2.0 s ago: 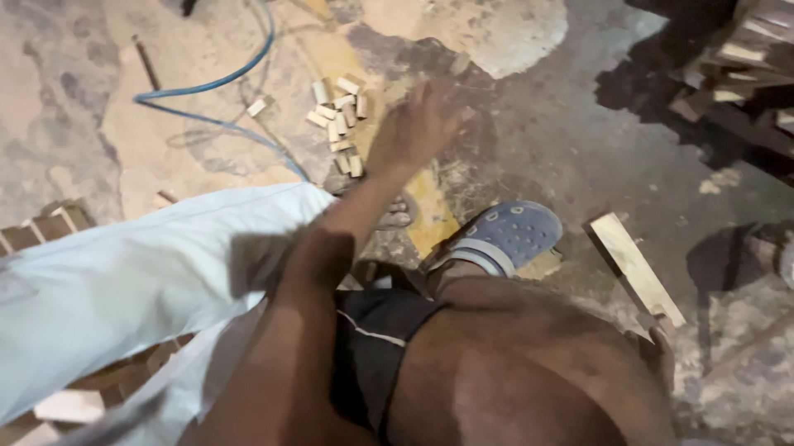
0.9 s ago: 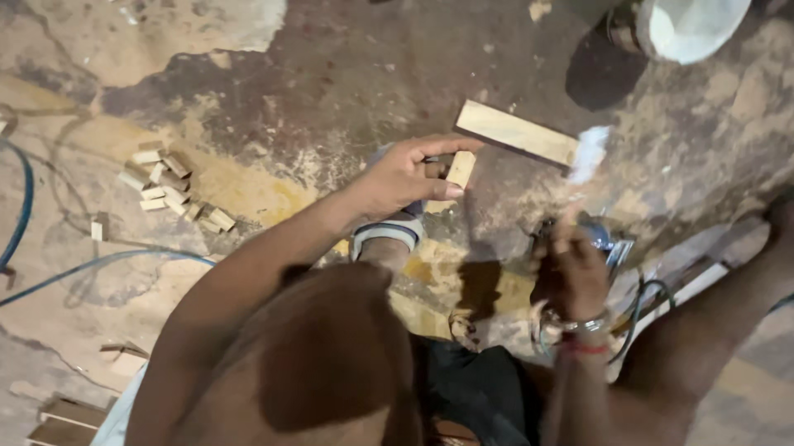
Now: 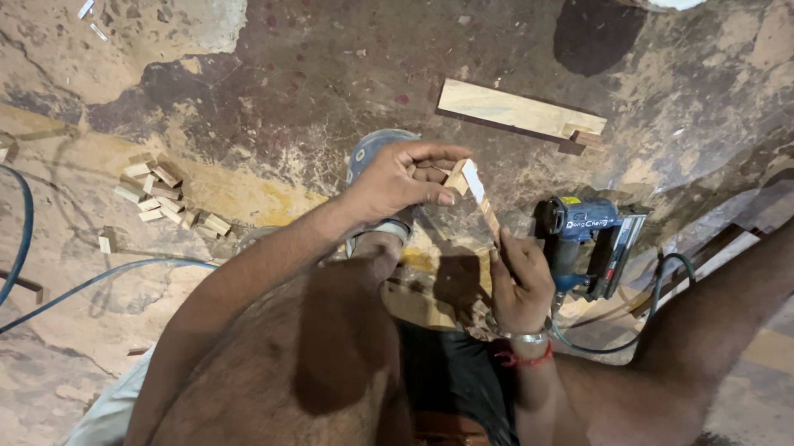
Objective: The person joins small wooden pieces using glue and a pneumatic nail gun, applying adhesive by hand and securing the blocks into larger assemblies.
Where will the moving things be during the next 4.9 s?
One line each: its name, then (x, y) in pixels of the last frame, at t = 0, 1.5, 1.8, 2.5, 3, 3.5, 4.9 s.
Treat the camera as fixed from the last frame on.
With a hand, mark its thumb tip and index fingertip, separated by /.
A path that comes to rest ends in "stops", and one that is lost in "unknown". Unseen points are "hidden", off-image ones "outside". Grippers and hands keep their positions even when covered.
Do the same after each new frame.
wooden glue stick: (489, 216) (492, 227) (488, 237) (487, 234) (501, 237) (508, 222) (484, 222)
right hand: (498, 254)/(505, 229) (506, 268)/(510, 246) (501, 278)/(508, 254) (504, 277)/(508, 253) (510, 277)/(521, 253) (514, 262)/(525, 240) (488, 263)/(501, 240)

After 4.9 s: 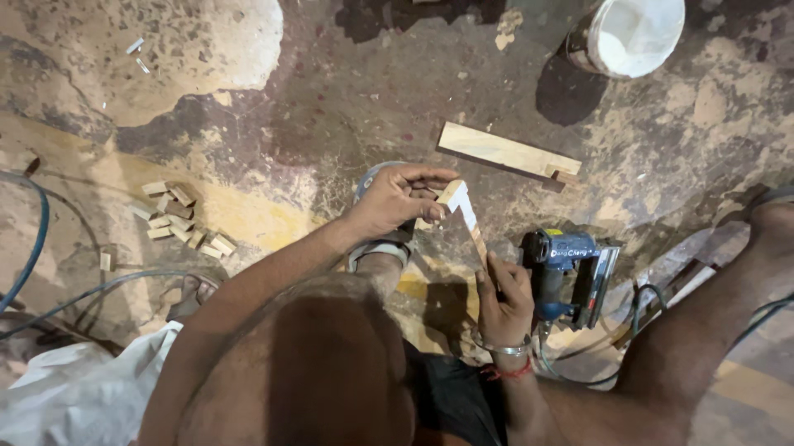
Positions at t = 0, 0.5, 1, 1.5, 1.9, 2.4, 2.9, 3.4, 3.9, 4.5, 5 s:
long wooden plank assembly: (509, 152) (509, 152) (509, 152) (503, 156) (525, 165) (517, 164) (522, 158) stops
small wooden block: (452, 195) (424, 155) (405, 153) (433, 161) (466, 163) (475, 164) (467, 155) stops
wooden glue stick: (478, 238) (546, 199) (643, 118) (625, 127) stops
left hand: (440, 212)/(453, 176) (413, 164)/(427, 146) (398, 160)/(405, 161) (428, 168)/(432, 156) (464, 170)/(460, 157) (448, 170)/(461, 128) (452, 164)/(465, 143) (455, 161)/(460, 146) (458, 162)/(463, 140) (455, 162)/(463, 145) (456, 162)/(461, 147)
right hand: (481, 276)/(492, 254) (543, 234)/(556, 217) (628, 146)/(642, 125) (507, 179)/(514, 148) (516, 199)/(530, 169) (480, 174)/(485, 157) (472, 165)/(477, 149) stops

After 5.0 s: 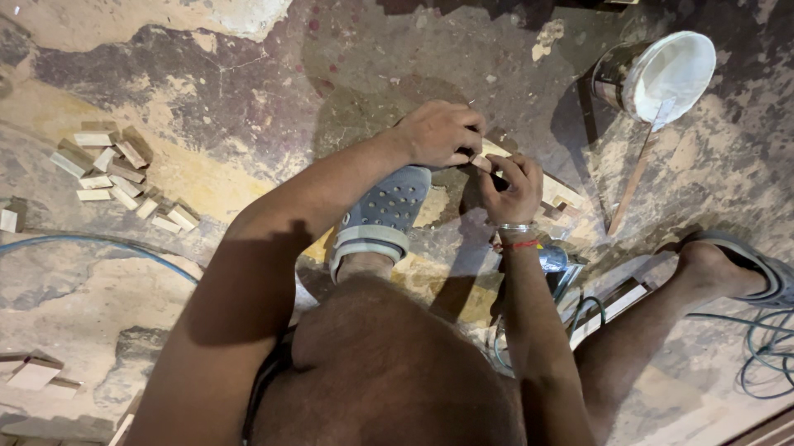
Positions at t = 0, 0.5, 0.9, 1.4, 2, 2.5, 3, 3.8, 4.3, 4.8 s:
blue pneumatic nail gun: (552, 273) (552, 273) (540, 275) (542, 277) (542, 264) (528, 220) (521, 216) (539, 229) (525, 254) (529, 227)
left hand: (466, 165)/(475, 151) (465, 160)/(485, 143) (479, 185)/(492, 166) (478, 173)/(482, 160) (479, 172)/(483, 161) (473, 170)/(478, 161) (475, 168)/(479, 159) (470, 159)/(493, 153) (476, 188)/(503, 163) (482, 173)/(486, 164)
right hand: (483, 170)/(492, 158) (543, 244)/(560, 227) (515, 287)/(556, 281) (510, 282)/(563, 273) (518, 292)/(525, 277) (509, 252)/(515, 237) (504, 243)/(509, 225) (526, 267)/(526, 251) (509, 285)/(511, 272) (507, 255)/(513, 244)

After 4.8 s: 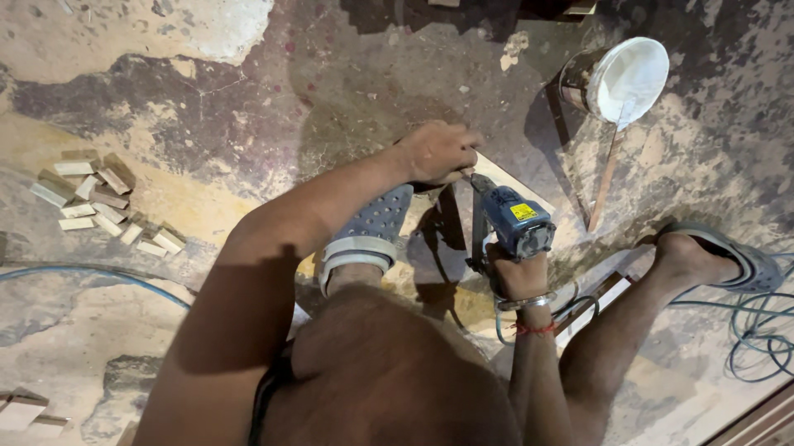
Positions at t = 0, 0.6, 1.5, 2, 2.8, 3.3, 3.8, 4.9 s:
long wooden plank assembly: (505, 182) (500, 180) (502, 189) (489, 188) (474, 141) (485, 139) stops
small wooden block: hidden hidden (471, 169) (446, 221) hidden hidden hidden hidden
small wooden block: (73, 167) (73, 167) (73, 167) (73, 167) (73, 167) (73, 167) (17, 149) (459, 185)
wooden glue stick: (609, 165) (609, 165) (609, 165) (609, 165) (609, 165) hidden hidden (663, 166)
blue pneumatic nail gun: (510, 222) (507, 218) (491, 294) (522, 304) stops
left hand: (462, 176)/(465, 166) (458, 177)/(465, 166) (465, 186)/(479, 154) (445, 241)/(432, 220) (419, 243)/(411, 234) (343, 203)/(335, 187) (61, 134)/outside (404, 169)/(428, 142)
right hand: (492, 252)/(497, 241) (490, 245)/(492, 237) (464, 307)/(499, 279) (476, 205)/(468, 198) (499, 179)/(510, 139) (522, 195)/(537, 182) unknown

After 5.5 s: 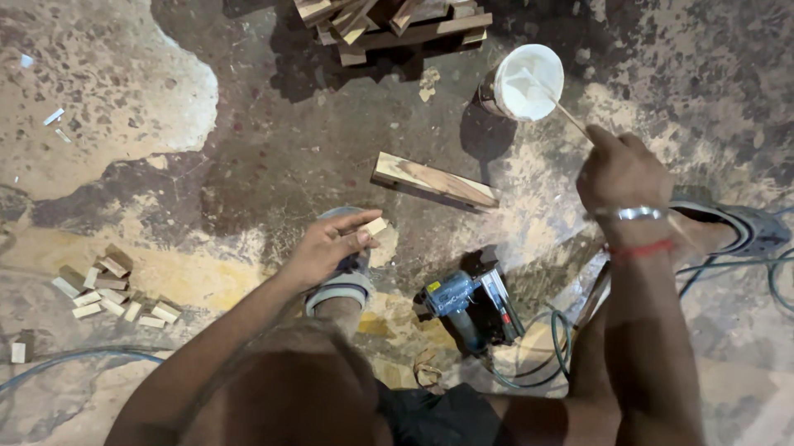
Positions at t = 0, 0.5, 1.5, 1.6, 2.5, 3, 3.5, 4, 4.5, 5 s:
long wooden plank assembly: (435, 181) (435, 181) (435, 181) (435, 181) (435, 181) (435, 181) (435, 181) (435, 181) (425, 182) (349, 199)
small wooden block: (373, 227) (376, 225) (377, 236) (377, 235) (381, 240) (378, 228) (378, 216) (364, 209) (381, 210) (407, 208)
wooden glue stick: (589, 134) (529, 180) (424, 264) (425, 275) (430, 255) (422, 271) (513, 210) (527, 157) (528, 215) (528, 215)
left hand: (368, 239)/(379, 216) (369, 242)/(377, 207) (379, 256)/(389, 209) (379, 257)/(388, 211) (377, 253)/(378, 192) (376, 246)/(380, 198) (366, 224)/(374, 208) (341, 201)/(358, 217) (361, 223)/(366, 215) (390, 215)/(389, 200)
right hand: (595, 158)/(584, 138) (534, 211)/(525, 194) (448, 294)/(444, 272) (453, 300)/(446, 276) (454, 284)/(452, 263) (453, 304)/(444, 279) (510, 244)/(512, 225) (523, 184)/(535, 164) (481, 193)/(488, 187) (468, 261)/(474, 246)

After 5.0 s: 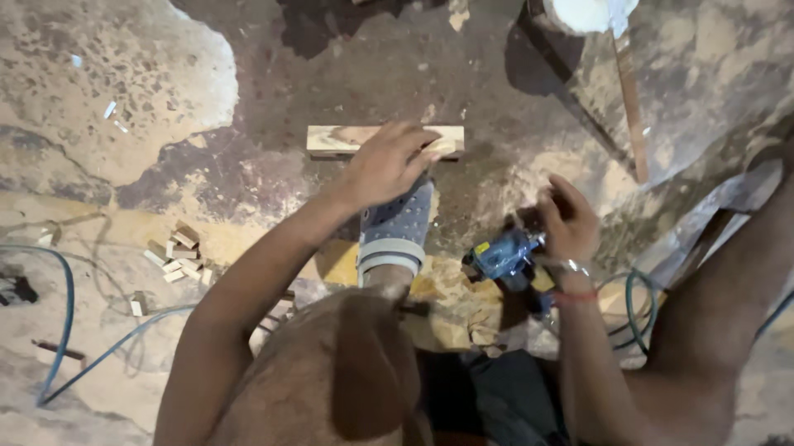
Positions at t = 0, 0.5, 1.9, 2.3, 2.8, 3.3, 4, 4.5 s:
long wooden plank assembly: (385, 140) (379, 130) (372, 139) (372, 139) (375, 130) (374, 124) stops
small wooden block: (439, 147) (441, 130) (436, 144) (435, 143) (438, 133) (438, 126) stops
left hand: (433, 154)/(433, 134) (436, 142)/(438, 121) (428, 157)/(437, 132) (430, 161)/(436, 137) (428, 147)/(434, 127) (433, 136)/(434, 119) stops
right hand: (542, 196)/(551, 178) (538, 264)/(546, 244) (510, 276)/(546, 246) (489, 282)/(542, 236) (497, 277)/(545, 236) stops

